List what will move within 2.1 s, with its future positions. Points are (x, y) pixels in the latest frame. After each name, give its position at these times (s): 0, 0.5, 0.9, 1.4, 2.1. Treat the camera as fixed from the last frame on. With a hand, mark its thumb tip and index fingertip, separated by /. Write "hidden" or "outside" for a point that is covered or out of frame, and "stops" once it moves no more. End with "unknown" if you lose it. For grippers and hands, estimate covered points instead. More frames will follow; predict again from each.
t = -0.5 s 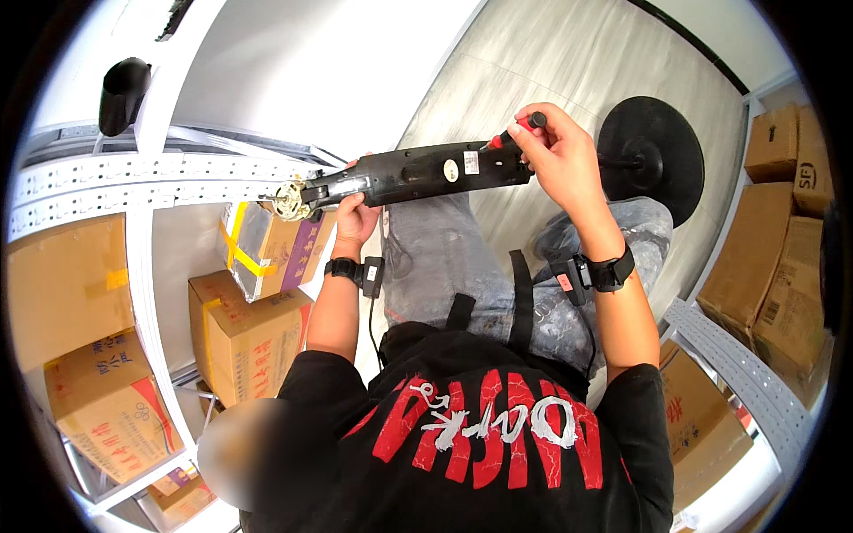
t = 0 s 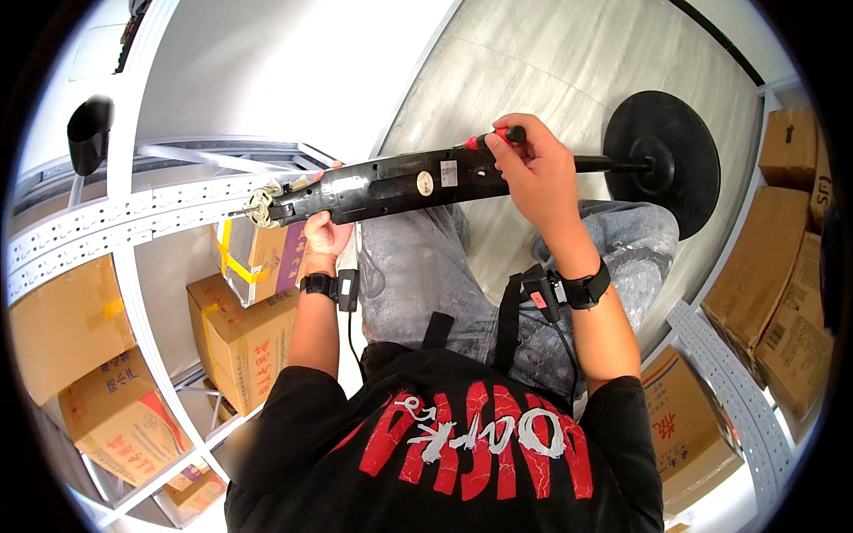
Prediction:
red and black screwdriver: (489, 139) (485, 149) (473, 152) stops
right hand: (491, 139)/(497, 135) (489, 150)/(496, 141) (475, 153)/(483, 144) stops

